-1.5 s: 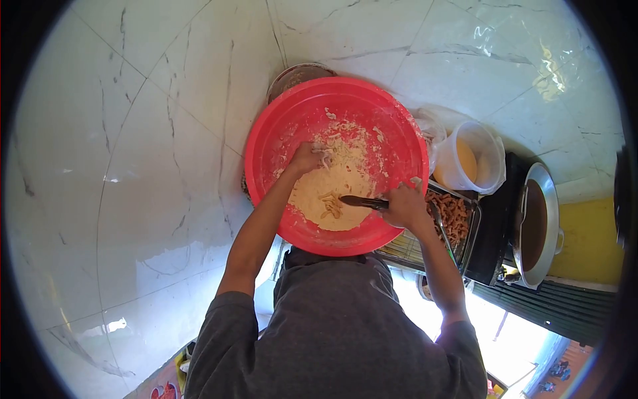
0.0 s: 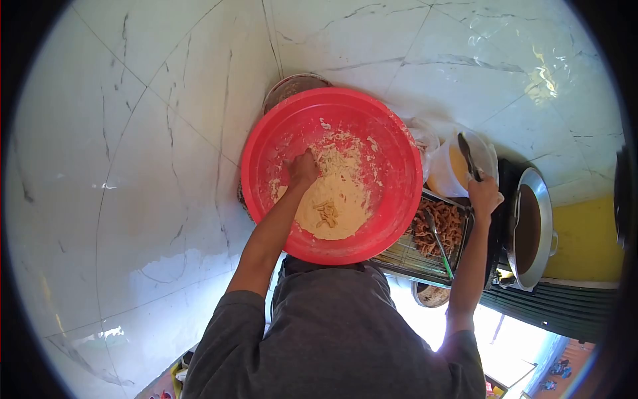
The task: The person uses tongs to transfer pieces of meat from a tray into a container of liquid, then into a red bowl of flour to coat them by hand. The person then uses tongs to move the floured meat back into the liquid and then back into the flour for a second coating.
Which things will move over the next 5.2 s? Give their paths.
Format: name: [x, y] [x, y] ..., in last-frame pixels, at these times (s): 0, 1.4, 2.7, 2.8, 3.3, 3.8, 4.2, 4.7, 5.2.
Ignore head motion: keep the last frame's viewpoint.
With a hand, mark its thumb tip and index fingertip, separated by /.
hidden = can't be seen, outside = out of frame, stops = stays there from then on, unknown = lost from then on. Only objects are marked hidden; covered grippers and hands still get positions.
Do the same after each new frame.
black tongs: [469, 158] [462, 164] [416, 171] [389, 191] [367, 191] [364, 186] [435, 155] [461, 168] [459, 171]
left hand: [314, 165]/[310, 155] [313, 163]/[312, 160] [320, 163]/[319, 161] [320, 163]/[320, 161] [323, 164]/[324, 162] [320, 160]/[322, 157] [329, 172]/[324, 163] [312, 157]/[315, 147] [320, 168]/[320, 156]
right hand: [470, 176]/[481, 174] [467, 183]/[477, 177] [427, 190]/[432, 177] [404, 205]/[407, 190] [382, 205]/[387, 195] [379, 203]/[382, 189] [436, 175]/[448, 165] [470, 185]/[477, 179] [468, 181]/[473, 175]

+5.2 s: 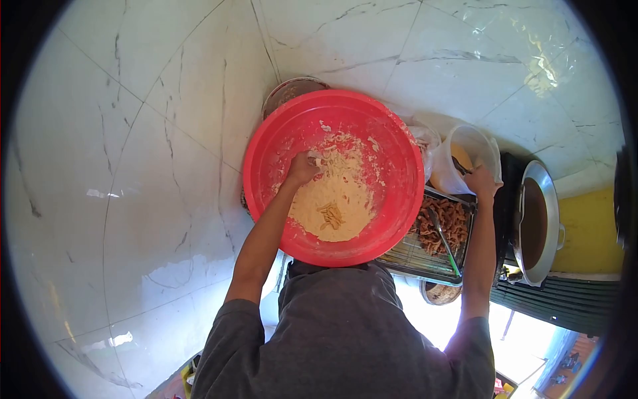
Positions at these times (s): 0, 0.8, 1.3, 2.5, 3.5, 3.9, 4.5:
black tongs: [462, 168] [469, 159] [462, 159] [449, 154] [358, 197] [392, 174] [469, 165]
small coated meat strip: hidden hidden hidden hidden [329, 180] [368, 149] [461, 149]
left hand: [322, 171]/[322, 159] [319, 161]/[320, 157] [322, 164]/[325, 162] [322, 163]/[326, 163] [327, 180]/[331, 174] [306, 166]/[301, 161] [310, 161]/[307, 154]
right hand: [471, 177]/[475, 170] [476, 176]/[483, 171] [471, 175]/[475, 171] [455, 174]/[464, 165] [373, 212]/[377, 200] [402, 193]/[409, 181] [478, 181]/[483, 176]

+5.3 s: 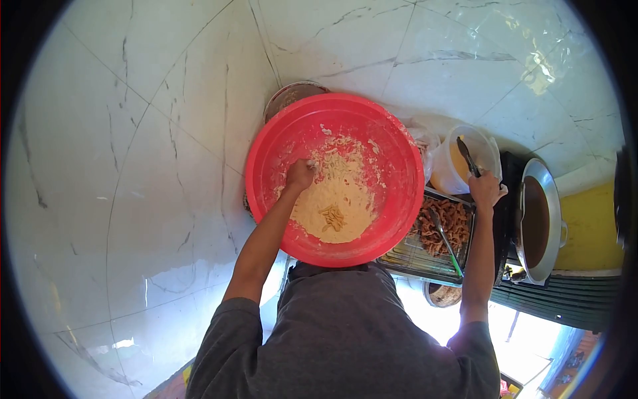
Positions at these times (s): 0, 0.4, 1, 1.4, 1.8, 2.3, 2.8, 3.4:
black tongs: [468, 158] [467, 160] [470, 161] [472, 162] [450, 152] [358, 220] [358, 189] [367, 189]
small coated meat strip: [460, 143] [461, 140] [462, 139] [466, 138] [433, 123] [334, 216] hidden hidden
left hand: [315, 168]/[313, 166] [317, 165]/[318, 163] [322, 165]/[325, 164] [321, 166]/[326, 165] [318, 167]/[320, 166] [326, 173]/[327, 170] [327, 172]/[329, 170] [320, 167]/[320, 162]
right hand: [474, 177]/[479, 170] [472, 180]/[480, 173] [472, 180]/[481, 173] [475, 182]/[483, 176] [454, 173]/[460, 162] [376, 229]/[380, 216] [372, 206]/[379, 188] [383, 205]/[385, 191]

